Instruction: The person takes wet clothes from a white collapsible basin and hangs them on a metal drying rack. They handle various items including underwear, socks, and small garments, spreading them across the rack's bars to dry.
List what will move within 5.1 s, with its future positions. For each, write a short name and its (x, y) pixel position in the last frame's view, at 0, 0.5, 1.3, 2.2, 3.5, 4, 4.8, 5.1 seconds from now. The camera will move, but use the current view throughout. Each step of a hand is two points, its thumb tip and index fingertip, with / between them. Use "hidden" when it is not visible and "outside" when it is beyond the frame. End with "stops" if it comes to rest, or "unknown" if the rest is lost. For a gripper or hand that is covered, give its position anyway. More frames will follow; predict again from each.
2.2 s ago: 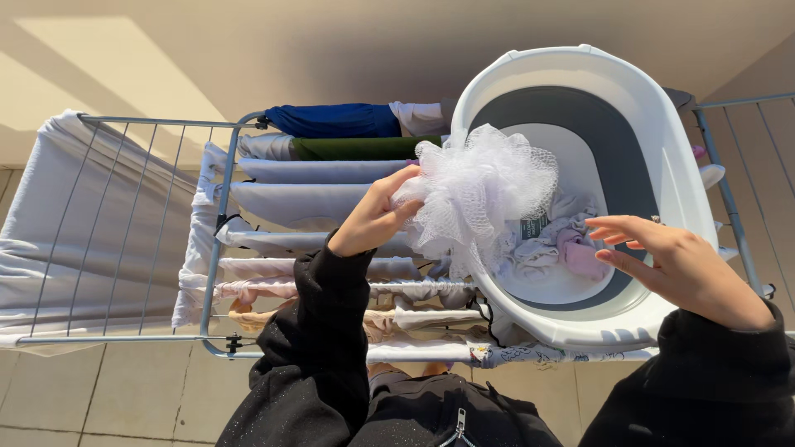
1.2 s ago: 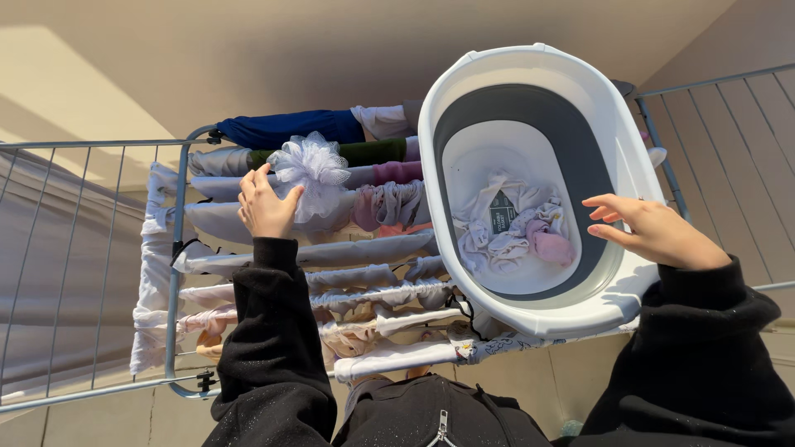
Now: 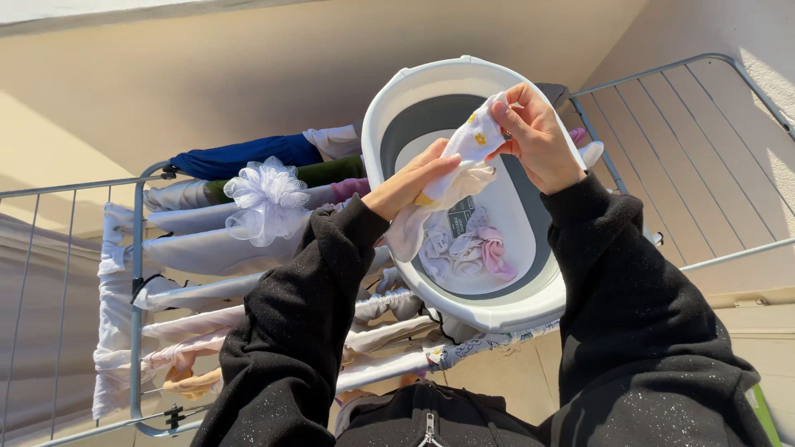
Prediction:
white sock with yellow spots: (465, 147) (235, 246) (76, 405) (94, 387) stops
small white sock: (407, 232) (260, 300) outside outside (142, 348) (98, 356) hidden hidden
pink sock: (493, 252) (493, 252) (493, 252) (493, 252) (493, 252) (493, 252) (493, 252) (510, 253)
pale lavender-white sock: (465, 251) (465, 251) (465, 251) (465, 251) (465, 251) (465, 251) (465, 251) (494, 206)
left hand: (455, 160)/(466, 153) (240, 280)/(275, 271) outside outside (162, 333)/(150, 338) (130, 350)/(112, 347) (511, 249)/(525, 217) (500, 249)/(508, 222)
right hand: (507, 107)/(501, 114) (198, 191)/(209, 197) (90, 388)/(93, 376) (90, 423)/(96, 426) (148, 327)/(142, 327) (277, 342)/(265, 338) (546, 280)/(538, 258) (561, 286)/(553, 267)

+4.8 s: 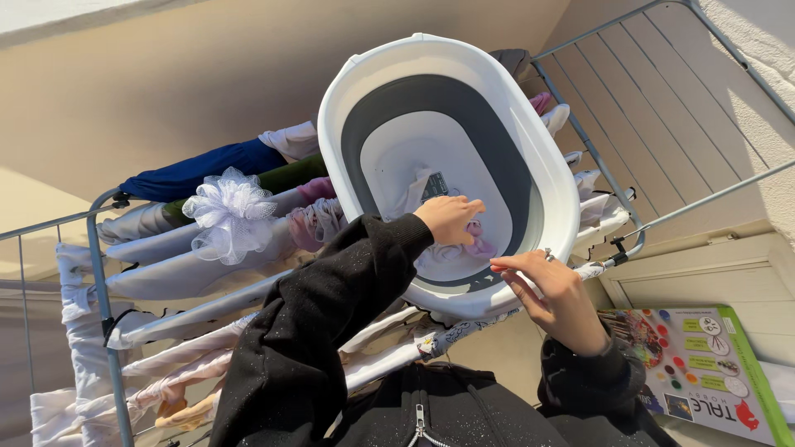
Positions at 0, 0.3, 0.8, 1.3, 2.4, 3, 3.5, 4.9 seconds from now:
pink sock: (477, 242) (477, 241) (485, 218) (324, 303) (99, 441) outside outside outside
pale lavender-white sock: (445, 252) (454, 197) (443, 257) (293, 408) outside outside outside outside
left hand: (473, 243)/(484, 207) (467, 238)/(472, 209) (462, 244)/(474, 225) (301, 380)/(315, 357) outside/(144, 438) outside outside outside
right hand: (505, 280)/(494, 259) (522, 281)/(511, 264) (499, 271)/(533, 214) (333, 281)/(337, 266) outside/(110, 445) (69, 416)/(82, 429) outside/(77, 440) outside

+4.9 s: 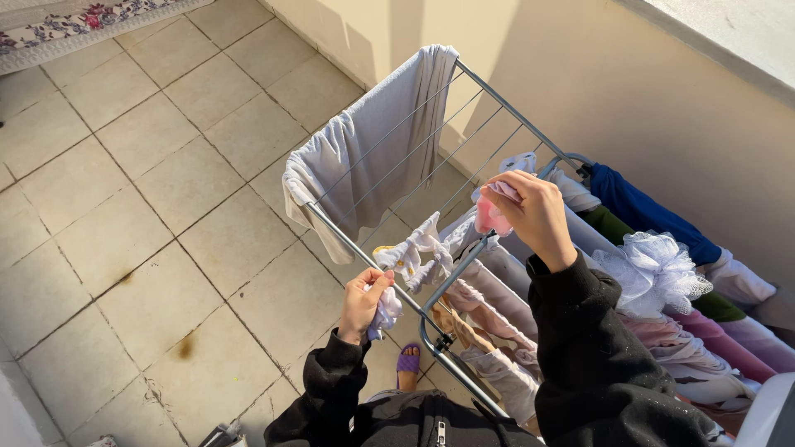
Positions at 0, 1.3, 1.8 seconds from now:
pink sock: (494, 209) (434, 206) (432, 206)
pale lavender-white sock: (384, 310) (389, 296) (392, 280)
left hand: (390, 274)/(390, 283) (375, 257)/(392, 271) (365, 246)/(386, 269)
right hand: (487, 191)/(490, 186) (437, 215)/(430, 193) (424, 257)/(420, 257)

